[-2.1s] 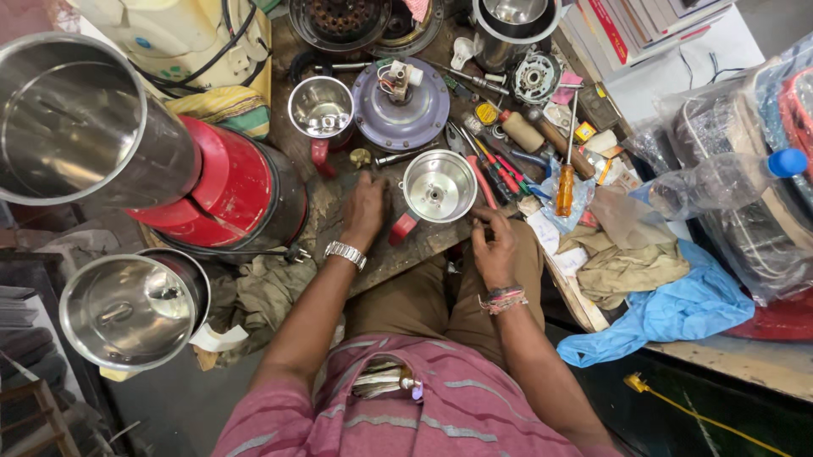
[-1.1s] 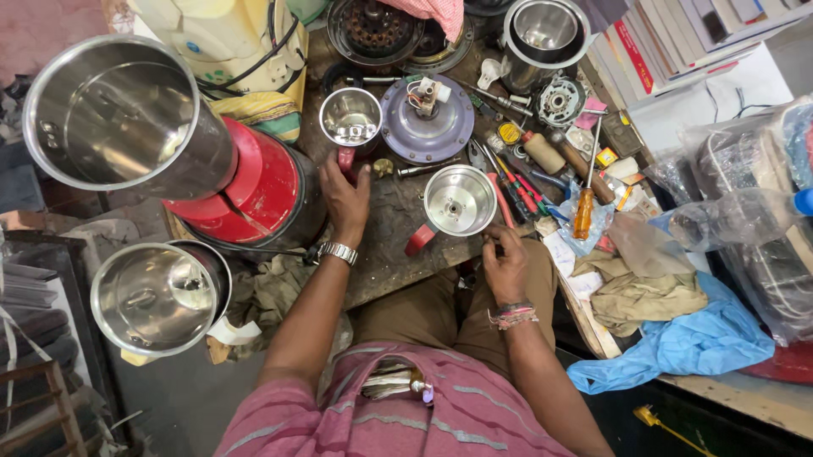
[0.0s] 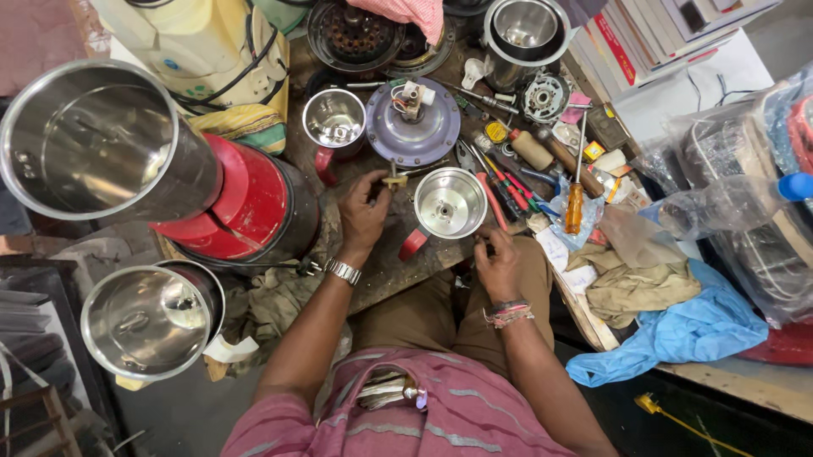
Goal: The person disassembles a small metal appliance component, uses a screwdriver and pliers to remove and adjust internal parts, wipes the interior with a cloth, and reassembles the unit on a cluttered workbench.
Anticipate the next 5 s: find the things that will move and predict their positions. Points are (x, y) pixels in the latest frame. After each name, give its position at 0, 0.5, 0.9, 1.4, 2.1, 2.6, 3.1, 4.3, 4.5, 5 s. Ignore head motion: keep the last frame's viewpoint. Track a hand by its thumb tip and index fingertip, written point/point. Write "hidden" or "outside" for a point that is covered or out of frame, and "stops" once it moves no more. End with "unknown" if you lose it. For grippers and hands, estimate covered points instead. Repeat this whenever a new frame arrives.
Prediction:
red-handled pliers: (484, 189) (484, 189) (484, 189) (482, 184) (510, 238) (456, 214) (451, 216) (443, 213) (423, 195) (441, 197)
small yellowish coupler: (395, 180) (421, 176) (415, 173) (402, 176) (410, 167) (416, 170) (416, 172) (489, 161) (475, 155) (474, 157)
short metal shaft: (394, 169) (423, 164) (420, 159) (411, 164) (427, 165) (432, 167) (431, 169) (454, 151) (458, 148) hidden
left hand: (386, 187)/(382, 171) (411, 183)/(413, 162) (408, 178)/(408, 161) (398, 178)/(400, 159) (421, 181)/(413, 148) (431, 186)/(422, 150) (432, 187)/(421, 150) (457, 273)/(459, 228) (446, 245)/(427, 219) (439, 230)/(424, 202)
right hand: (479, 240)/(479, 230) (481, 237)/(480, 228) (484, 231)/(484, 221) (480, 225)/(483, 204) (489, 256)/(492, 250) (448, 248)/(441, 231) (441, 251)/(445, 240) (438, 242)/(419, 216) (483, 181)/(493, 142) (514, 146)/(488, 147)

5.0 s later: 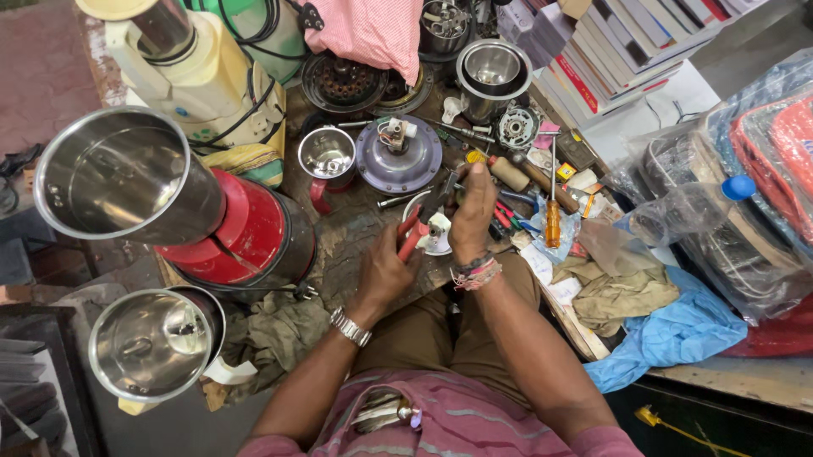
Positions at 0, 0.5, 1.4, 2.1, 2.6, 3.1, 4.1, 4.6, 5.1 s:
red-handled pliers: (422, 218) (408, 214) (419, 215) (407, 215) (399, 215) (373, 207) (367, 206) (377, 208) (410, 215)
small yellowish coupler: (449, 180) (451, 183) (467, 188) (453, 190) (449, 193) (414, 172) (405, 164) (417, 169) (460, 175)
short metal shaft: hidden hidden hidden hidden hidden (402, 169) (391, 161) (404, 166) (446, 171)
khaki cloth rag: (620, 297) (620, 297) (620, 297) (620, 297) (620, 297) (620, 297) (717, 339) (514, 308) (503, 194)
left hand: (422, 250)/(407, 224) (406, 241)/(393, 215) (405, 238)/(397, 218) (406, 248)/(387, 217) (400, 247)/(376, 220) (382, 240)/(364, 217) (388, 242)/(365, 236) (397, 249)/(380, 239) (429, 257)/(403, 235)
right hand: (484, 168)/(462, 171) (466, 164)/(452, 176) (501, 170)/(467, 167) (461, 173)/(448, 181) (463, 159)/(442, 190) (547, 250)/(565, 238) (771, 373)/(786, 364) (473, 347)/(480, 301) (500, 193)/(541, 174)

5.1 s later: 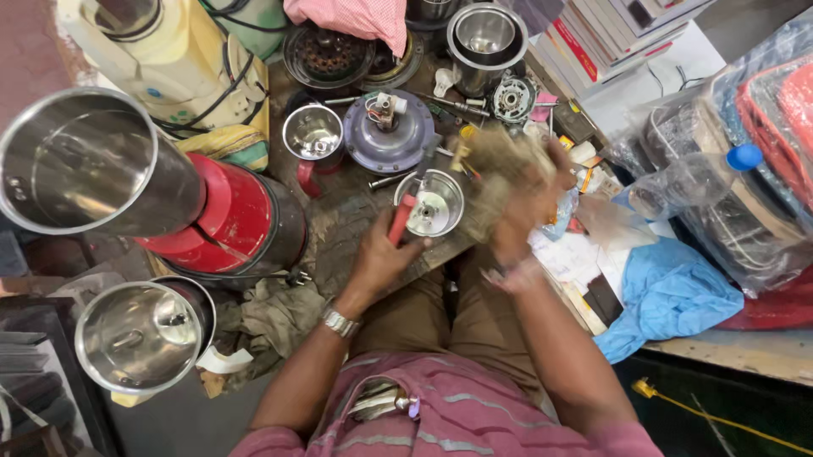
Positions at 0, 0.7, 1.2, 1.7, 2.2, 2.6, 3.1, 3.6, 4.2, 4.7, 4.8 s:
red-handled pliers: (409, 199) (403, 194) (392, 210) (390, 204) (392, 209) (391, 209) (388, 209) (391, 216) stops
small yellowish coupler: (460, 156) (450, 170) (443, 180) (441, 171) (442, 179) (441, 183) (435, 180) (439, 185) (439, 188) stops
short metal shaft: (445, 152) (436, 165) (430, 175) (430, 166) (432, 173) (430, 177) (425, 174) (431, 181) stops
khaki cloth rag: (506, 175) (454, 209) (629, 233) (642, 274) stops
left hand: (430, 243)/(402, 220) (395, 220)/(386, 185) (397, 243)/(381, 213) (395, 240)/(378, 199) (395, 246)/(379, 216) (391, 249)/(375, 220) (393, 250)/(375, 217) (391, 256)/(377, 219) (392, 253)/(379, 222) (391, 256)/(373, 224) (391, 253)/(371, 221)
right hand: (502, 174)/(545, 153) (462, 142)/(450, 151) (632, 210)/(648, 207) (463, 208)/(486, 164) (457, 171)/(453, 174) (446, 176)/(435, 174) (425, 195)/(440, 159) (444, 183)/(437, 169) (452, 176)/(426, 175) (451, 163)/(426, 187) (462, 168)/(429, 185)

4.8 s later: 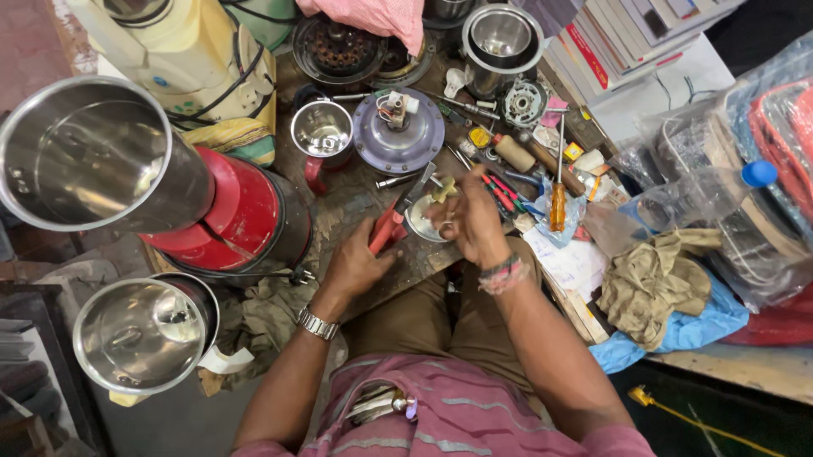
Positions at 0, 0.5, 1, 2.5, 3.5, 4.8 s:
red-handled pliers: (395, 215) (393, 213) (396, 214) (404, 216) (362, 196) (400, 256)
small yellowish coupler: (445, 189) (445, 185) (450, 188) (457, 195) hidden (472, 201)
short metal shaft: (436, 182) (433, 177) (438, 180) (446, 186) (391, 149) (454, 207)
small steel jar with red handle: (429, 213) (429, 213) (429, 213) (429, 213) (349, 174) (363, 179)
left hand: (399, 252)/(379, 219) (398, 251)/(379, 219) (398, 253)/(382, 219) (405, 256)/(389, 223) (371, 232)/(364, 225) (400, 293)/(390, 271)
right hand: (474, 169)/(439, 185) (465, 174)/(455, 164) (474, 169)/(440, 179) (484, 174)/(452, 179) (372, 211)/(371, 196) (479, 233)/(485, 208)

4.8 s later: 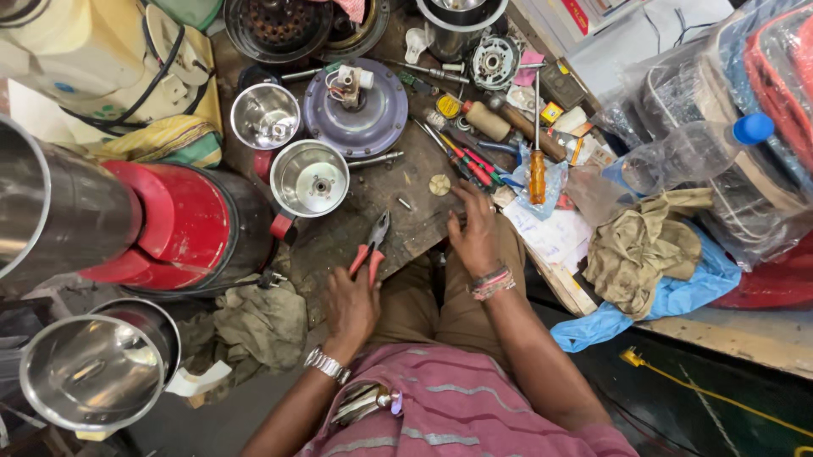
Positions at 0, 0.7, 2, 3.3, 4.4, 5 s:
red-handled pliers: (371, 250) (451, 256) (572, 231) (572, 231) (572, 231) (570, 222)
khaki cloth rag: (642, 250) (642, 250) (642, 250) (642, 250) (396, 230) (406, 230)
large steel jar with cream handle: (94, 371) (94, 371) (94, 371) (358, 225) (388, 241) (383, 231)
left hand: (378, 286)/(366, 265) (439, 302)/(427, 267) (358, 274)/(332, 237) (381, 282)/(375, 281) (387, 270)/(379, 209) (398, 231)/(401, 218)
right hand: (453, 216)/(455, 189) (440, 255)/(433, 249) (431, 280)/(432, 257) (511, 259)/(510, 241) (483, 317)/(488, 248) (551, 260)/(574, 237)

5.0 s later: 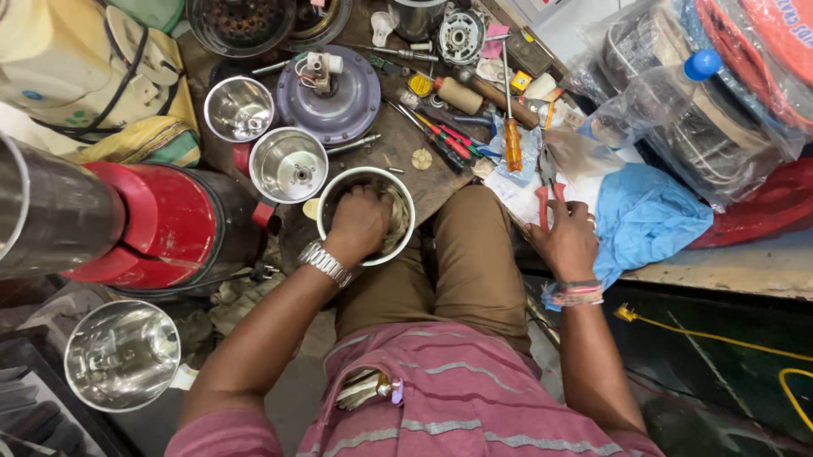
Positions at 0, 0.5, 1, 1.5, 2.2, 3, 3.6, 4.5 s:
red-handled pliers: (549, 190) (565, 194) (528, 169) (419, 157) (425, 160) (435, 157) (439, 153) (432, 174)
large steel jar with cream handle: (366, 216) (358, 226) (318, 234) (314, 235) (307, 242) (328, 238) (314, 238) (331, 253)
left hand: (381, 215)/(383, 202) (371, 231)/(375, 202) (346, 244)/(345, 220) (352, 243)/(348, 213) (353, 253)/(346, 217) (373, 244)/(361, 202) (354, 254)/(342, 208) (361, 252)/(354, 203)
right hand: (534, 230)/(554, 205) (572, 211)/(572, 214) (513, 210)/(510, 178) (424, 169)/(395, 126) (443, 177)/(421, 154) (445, 178)/(432, 150) (452, 174)/(428, 143) (445, 189)/(414, 145)

